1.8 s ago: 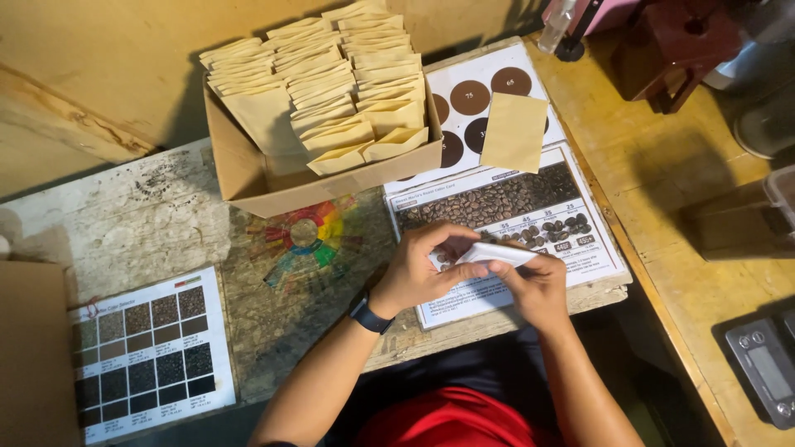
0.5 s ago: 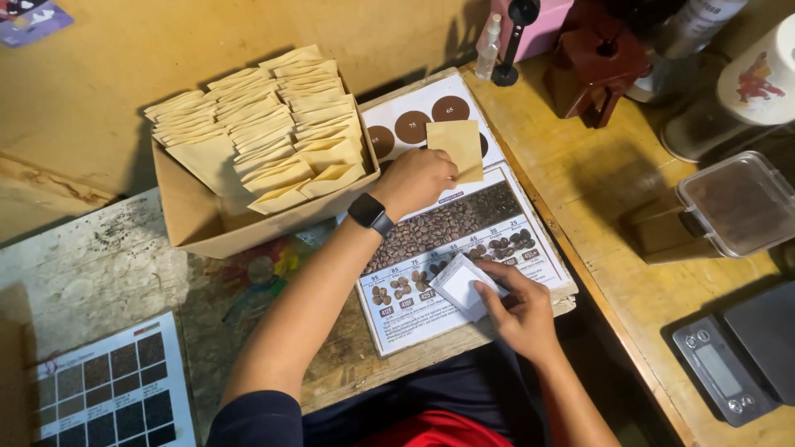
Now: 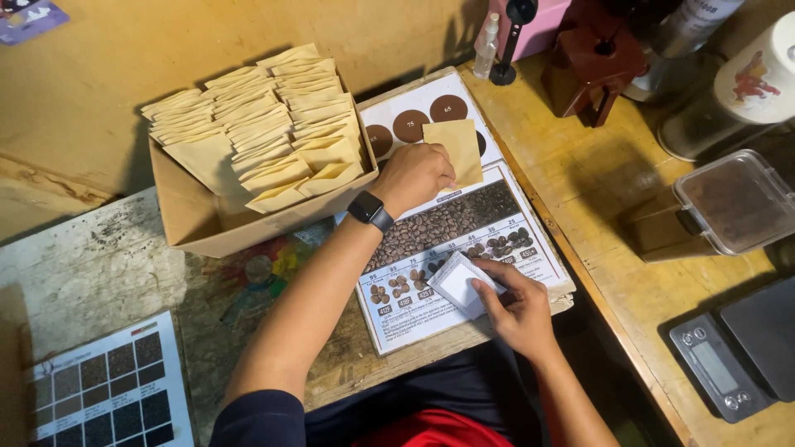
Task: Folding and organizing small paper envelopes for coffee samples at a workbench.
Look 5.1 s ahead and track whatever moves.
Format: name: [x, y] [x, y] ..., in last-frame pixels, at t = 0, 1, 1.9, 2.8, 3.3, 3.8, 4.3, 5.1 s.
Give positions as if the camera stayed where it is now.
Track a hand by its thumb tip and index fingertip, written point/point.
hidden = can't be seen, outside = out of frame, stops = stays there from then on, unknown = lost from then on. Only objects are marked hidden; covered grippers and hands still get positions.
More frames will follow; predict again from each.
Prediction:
tan paper envelope: [452, 151] [418, 236] [438, 257] [440, 263] [443, 262] [441, 268] [441, 273] [432, 274]
white coffee filter sachet: [463, 286] [466, 308] [481, 319] [487, 321] [490, 325] [490, 323] [493, 317] [491, 311]
left hand: [456, 185]/[452, 184] [423, 273]/[427, 271] [440, 296]/[450, 292] [445, 302]/[456, 303] [445, 303]/[455, 303] [450, 305]/[461, 305] [452, 310]/[465, 306] [459, 305]/[462, 300]
right hand: [474, 281]/[473, 262] [471, 290]/[465, 277] [480, 302]/[475, 292] [484, 304]/[483, 287] [484, 310]/[488, 290] [483, 306]/[490, 285] [488, 304]/[495, 282] [479, 303]/[477, 294]

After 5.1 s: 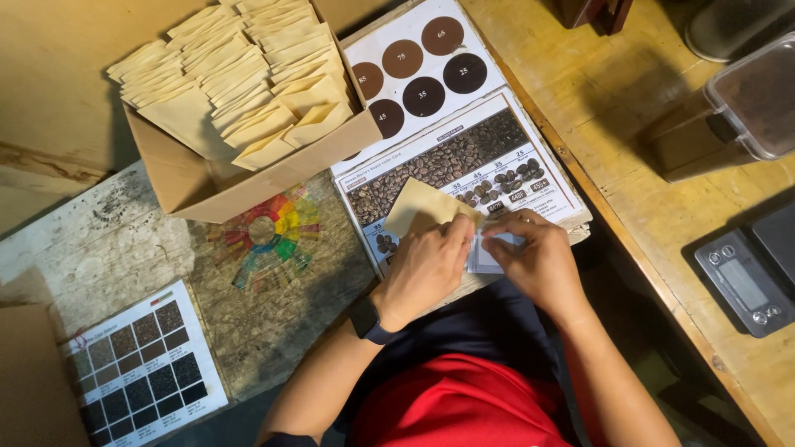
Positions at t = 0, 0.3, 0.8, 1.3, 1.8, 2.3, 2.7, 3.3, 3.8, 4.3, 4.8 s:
tan paper envelope: [431, 215] [430, 215] [425, 214] [425, 214] [425, 216] [425, 216] [426, 218] [431, 211] [456, 189] [417, 190] [415, 191]
white coffee filter sachet: [498, 250] [496, 246] [493, 243] [493, 244] [492, 241] [492, 239] [493, 237] [502, 233] [521, 224] [490, 231] [464, 231]
left hand: [464, 247]/[467, 241] [464, 247]/[465, 240] [461, 246]/[460, 239] [462, 243]/[458, 241] [462, 243]/[459, 240] [460, 243]/[457, 237] [464, 240]/[458, 237] [471, 242]/[469, 246] [474, 253]/[434, 276] [441, 196]/[450, 139] [412, 172]/[445, 160]
right hand: [486, 242]/[482, 234] [490, 241]/[484, 233] [479, 233]/[478, 226] [485, 232]/[480, 224] [480, 246]/[479, 230] [465, 259]/[475, 227] [469, 256]/[480, 227] [471, 242]/[496, 207] [485, 225]/[499, 217] [467, 236]/[489, 200] [452, 239]/[455, 232]

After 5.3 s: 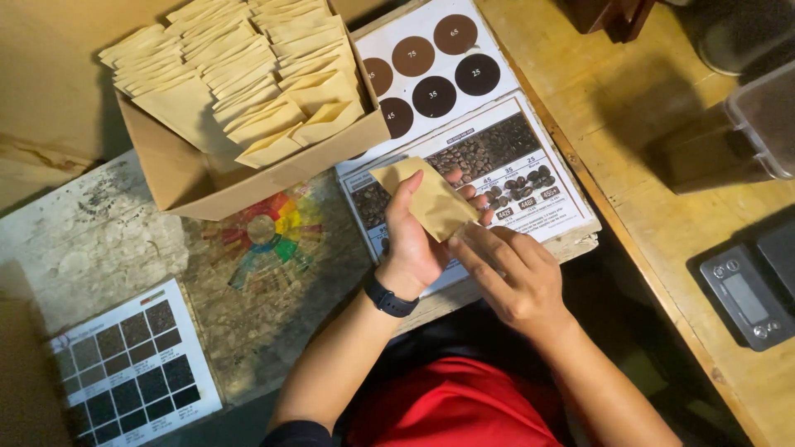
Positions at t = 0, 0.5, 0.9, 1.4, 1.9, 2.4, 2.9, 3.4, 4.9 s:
tan paper envelope: [426, 197] [429, 202] [431, 203] [430, 205] [429, 204] [429, 205] [428, 203] [428, 202] [444, 189]
white coffee filter sachet: [461, 233] hidden hidden hidden hidden hidden [466, 255] [464, 255] [470, 245]
left hand: [420, 170]/[460, 171] [421, 176]/[465, 179] [423, 179]/[469, 180] [417, 181]/[467, 183] [413, 181]/[465, 183] [422, 183]/[464, 184] [426, 184]/[459, 184] [433, 187]/[460, 185] [439, 187]/[486, 188]
right hand: [465, 261]/[453, 247] [464, 245]/[460, 248] [465, 247]/[468, 254] [464, 242]/[468, 255] [451, 254]/[454, 251] [457, 244]/[459, 252] [468, 240]/[465, 241] [471, 246]/[464, 244] [482, 231]/[469, 228]

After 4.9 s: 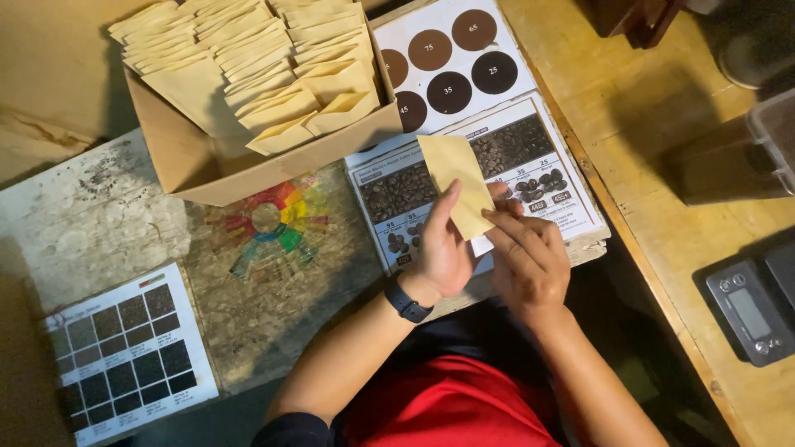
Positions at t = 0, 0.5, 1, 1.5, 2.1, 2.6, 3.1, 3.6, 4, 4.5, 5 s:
tan paper envelope: [457, 186] [466, 177] [440, 193] [440, 197] [440, 199] [441, 200] [446, 201] [450, 202] [453, 207] [453, 202] [460, 204]
white coffee filter sachet: [482, 245] [499, 242] [484, 248] [484, 250] [487, 255] [487, 256] [496, 254] [499, 244] [496, 247] [496, 257] hidden
left hand: [453, 184]/[500, 188] [460, 193]/[461, 149] [440, 199]/[479, 150] [443, 205]/[482, 161] [450, 210]/[487, 163] [453, 215]/[491, 166] [464, 216]/[495, 166] [470, 221]/[501, 173] [486, 229]/[510, 181] [501, 236]/[523, 200] [490, 250]/[518, 181]
right hand: [494, 232]/[482, 228] [510, 225]/[503, 240] [484, 238]/[475, 231] [485, 239]/[475, 234] [492, 238]/[481, 245] [491, 242]/[481, 239] [495, 254]/[491, 235] [488, 247]/[496, 229] [490, 244]/[483, 236] [497, 252]/[487, 246] [488, 248]/[483, 242]

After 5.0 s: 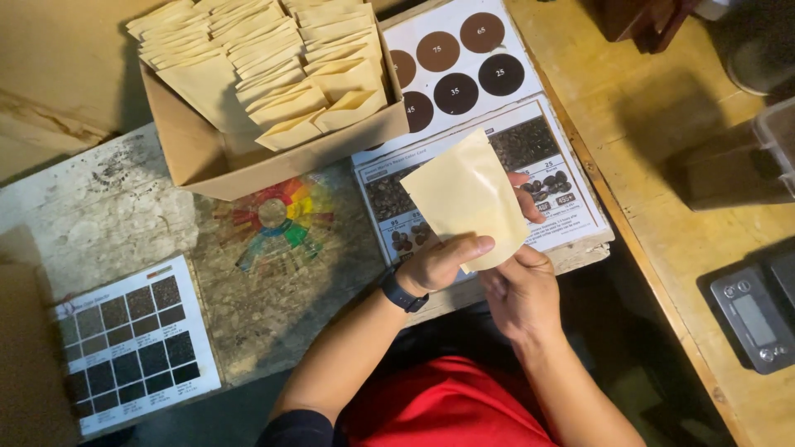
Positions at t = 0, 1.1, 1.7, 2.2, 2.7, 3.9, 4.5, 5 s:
tan paper envelope: [467, 201] [471, 214] [484, 228] [470, 215] [459, 209] [448, 195] [468, 209] [469, 212]
white coffee filter sachet: hidden hidden hidden hidden hidden [471, 256] [486, 275] [488, 278]
left hand: [496, 247]/[526, 179] [495, 255]/[541, 195] [509, 266]/[556, 219] [489, 242]/[529, 193] [471, 215]/[503, 180] [440, 177]/[485, 157] [485, 198]/[506, 190] [491, 185]/[507, 186]
right hand: [494, 247]/[489, 241] [489, 256]/[486, 256] [488, 248]/[492, 246] [485, 256]/[488, 252] [485, 247]/[490, 243] [484, 272]/[487, 240] [505, 243]/[500, 206] [514, 239]/[494, 200]

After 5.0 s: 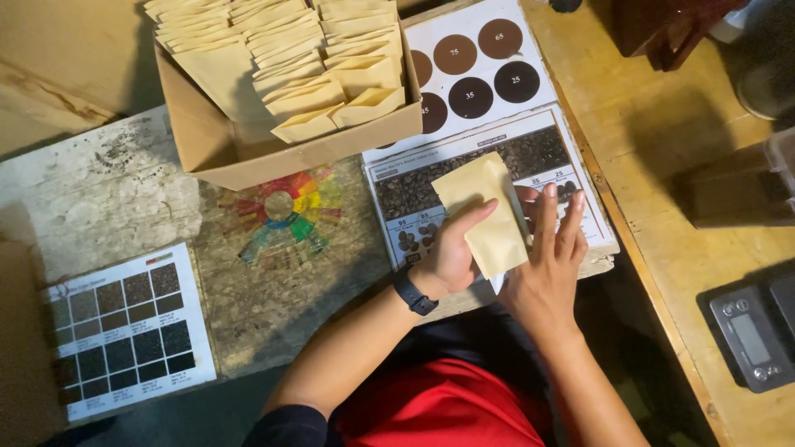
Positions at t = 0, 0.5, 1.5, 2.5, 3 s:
tan paper envelope: [482, 215] [478, 211] [481, 198] [503, 202] [532, 224]
left hand: [507, 190]/[521, 191] [491, 195]/[504, 194] [487, 202]/[528, 181] [515, 229]/[534, 223] [522, 248]/[477, 149]
right hand: [525, 244]/[509, 204] [507, 250]/[507, 213] [505, 239]/[488, 244] [517, 231]/[520, 257] [562, 266]/[548, 265]

